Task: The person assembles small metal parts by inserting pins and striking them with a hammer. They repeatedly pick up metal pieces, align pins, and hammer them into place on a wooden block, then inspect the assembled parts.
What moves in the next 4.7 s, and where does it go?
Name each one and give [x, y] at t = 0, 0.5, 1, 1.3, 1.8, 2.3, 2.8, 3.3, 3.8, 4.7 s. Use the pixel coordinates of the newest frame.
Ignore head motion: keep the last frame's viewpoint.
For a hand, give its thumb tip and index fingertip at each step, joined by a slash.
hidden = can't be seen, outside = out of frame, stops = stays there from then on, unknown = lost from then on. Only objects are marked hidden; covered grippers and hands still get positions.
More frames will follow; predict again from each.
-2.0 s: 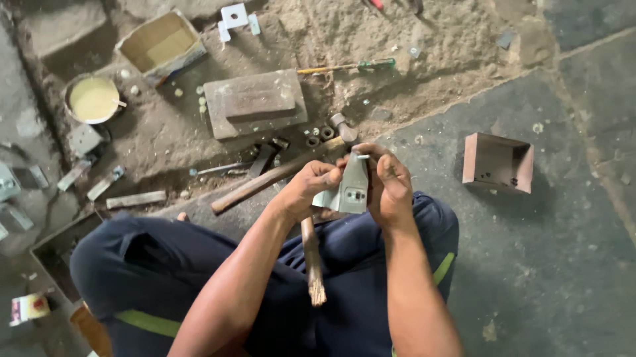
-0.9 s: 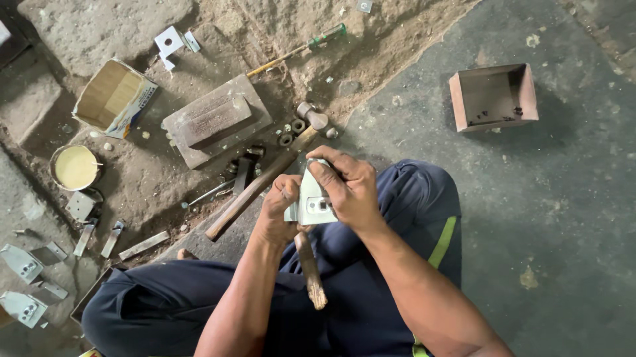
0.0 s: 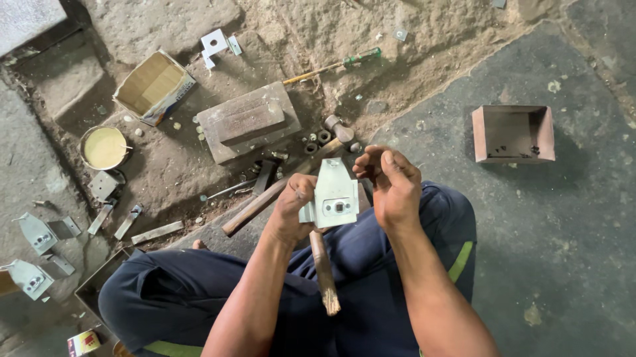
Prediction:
silver metal bracket and latch plate assembly: [333, 195] [348, 199] [354, 191] [351, 180] [358, 179] [359, 180] [351, 172] [348, 162] [364, 175] [364, 169]
left hand: [302, 192]/[307, 206] [352, 186]/[352, 194] [351, 217]/[347, 214] [347, 199]/[346, 195] [353, 195]/[352, 193] [359, 206]/[358, 201] [356, 194]/[349, 192] [353, 190]/[349, 184] [369, 221]/[334, 169] [363, 210]/[348, 195]
right hand: [389, 152]/[371, 149] [352, 156]/[337, 162] [357, 151]/[345, 163] [351, 154]/[338, 156] [366, 153]/[355, 150] [374, 153]/[361, 161] [369, 150]/[354, 150] [370, 143]/[349, 142] [413, 149]/[387, 144] [402, 153]/[369, 150]

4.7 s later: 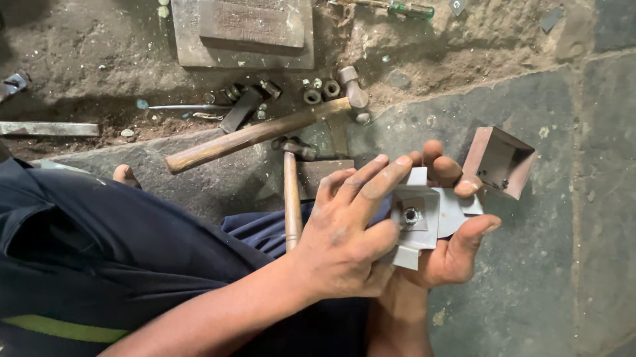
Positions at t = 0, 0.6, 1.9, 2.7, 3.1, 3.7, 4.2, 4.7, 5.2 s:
silver metal bracket and latch plate assembly: [425, 215] [440, 225] [449, 233] [451, 224] [427, 191] [395, 184] [388, 200] [380, 191] [413, 163]
left hand: [394, 259]/[385, 235] [408, 255]/[387, 242] [412, 265]/[400, 185] [423, 269]/[396, 167] [415, 229]/[400, 204] [392, 187]/[388, 178] [368, 166]/[383, 179] [369, 166]/[378, 179] [376, 136]/[372, 110]
right hand: [494, 224]/[454, 200] [513, 251]/[470, 223] [539, 236]/[504, 218] [547, 228]/[496, 200] [469, 185]/[441, 160] [445, 174]/[414, 145] [424, 168]/[393, 167] [415, 162]/[390, 151] [447, 180]/[423, 154]

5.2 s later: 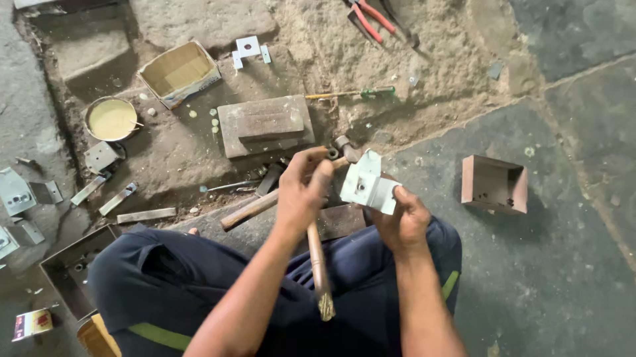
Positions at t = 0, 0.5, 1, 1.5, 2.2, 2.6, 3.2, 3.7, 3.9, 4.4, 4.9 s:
silver metal bracket and latch plate assembly: [369, 184] [325, 191] [320, 195] [328, 194] [334, 191] [349, 193] [349, 203] [346, 200] [347, 199] [345, 193] [342, 195]
left hand: [329, 170]/[331, 158] [302, 157]/[336, 173] [292, 157]/[323, 175] [302, 155]/[339, 173] [304, 158]/[339, 171] [317, 160]/[347, 173] [332, 177]/[335, 173] [329, 168]/[322, 179] [332, 168]/[329, 171] [331, 166]/[330, 169] [331, 172]/[334, 167]
right hand: [395, 190]/[372, 177] [312, 222]/[362, 171] [312, 226]/[353, 177] [320, 220]/[357, 179] [327, 217]/[361, 175] [375, 201]/[364, 174] [365, 197]/[336, 182] [356, 193]/[339, 177] [352, 195]/[339, 177] [346, 194]/[338, 177] [341, 195]/[339, 175]

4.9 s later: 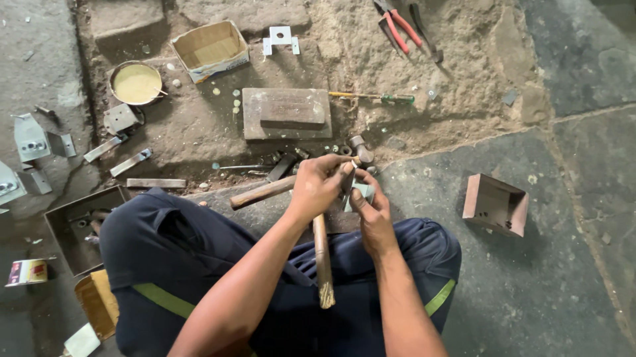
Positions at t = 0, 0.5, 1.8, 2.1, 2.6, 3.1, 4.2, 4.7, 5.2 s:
silver metal bracket and latch plate assembly: [355, 190] [354, 190] [356, 191] [358, 192] [346, 196] [348, 196] [340, 191] [262, 154] [271, 161]
small ball-peen hammer with wooden handle: [321, 246] [321, 246] [321, 246] [321, 246] [321, 246] [321, 246] [321, 246] [326, 243] [362, 223]
left hand: [348, 167]/[350, 162] [350, 165]/[350, 158] [346, 163]/[347, 157] [348, 165]/[351, 159] [334, 162]/[342, 167] [329, 158]/[343, 157] [316, 146]/[344, 164] [211, 111]/[238, 119] [228, 119]/[258, 126]
right hand: [354, 190]/[353, 172] [355, 188]/[352, 170] [375, 191]/[349, 183] [381, 190]/[351, 180] [332, 210]/[374, 172] [335, 209]/[380, 171] [337, 219]/[389, 183] [315, 241]/[323, 211] [360, 252]/[369, 223]

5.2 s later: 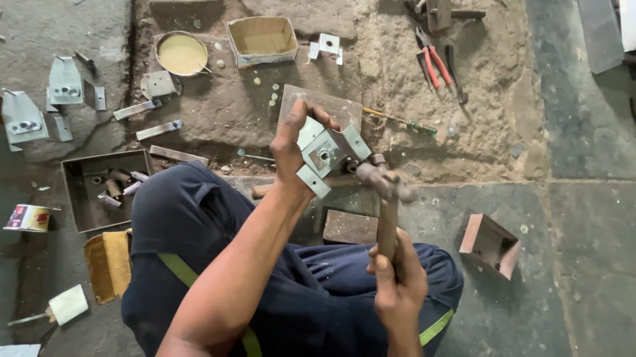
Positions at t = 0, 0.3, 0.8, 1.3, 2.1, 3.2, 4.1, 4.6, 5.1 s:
silver metal bracket and latch plate assembly: [326, 156] [331, 162] [337, 159] [378, 194] [374, 210] [385, 212] [401, 223] [401, 220] [410, 221]
small ball-peen hammer with wooden handle: [388, 233] [415, 233] [361, 227] [363, 235] stops
left hand: [297, 107]/[322, 120] [305, 111]/[326, 125] [316, 117]/[335, 130] [383, 171]/[369, 174] [389, 190]/[365, 189] [379, 205]/[379, 208] [394, 222]/[387, 223] [405, 237]/[401, 234] [401, 232]/[395, 230]
right hand: [381, 261]/[394, 234] [388, 269]/[391, 247] [359, 216]/[352, 211] [364, 218]/[407, 184] [379, 209]/[374, 209] [395, 204]/[404, 186] [419, 212]/[413, 201] [418, 214]/[409, 202] [427, 219]/[421, 205]

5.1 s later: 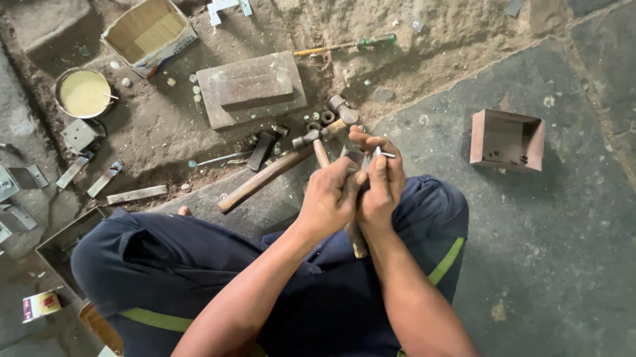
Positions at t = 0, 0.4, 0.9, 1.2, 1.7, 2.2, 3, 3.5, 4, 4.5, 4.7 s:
silver metal bracket and latch plate assembly: [367, 164] [366, 161] [368, 161] [365, 164] [362, 161] [362, 162] [324, 137] [316, 149] [333, 149] [344, 155] [336, 164]
left hand: [363, 179]/[356, 178] [363, 179]/[358, 174] [367, 181]/[357, 180] [367, 182]/[357, 182] [367, 181]/[357, 181] [364, 181]/[354, 180] [287, 138]/[313, 141] [281, 148]/[307, 146] [308, 144]/[321, 156] [335, 153]/[344, 153] [329, 152]/[341, 153]
right hand: [383, 155]/[372, 139] [387, 152]/[373, 138] [390, 155]/[376, 139] [388, 154]/[373, 139] [384, 152]/[370, 139] [384, 150]/[369, 138] [407, 321]/[426, 271] outside/[378, 340] [369, 149]/[376, 121] [346, 150]/[347, 128] [336, 165]/[339, 139]

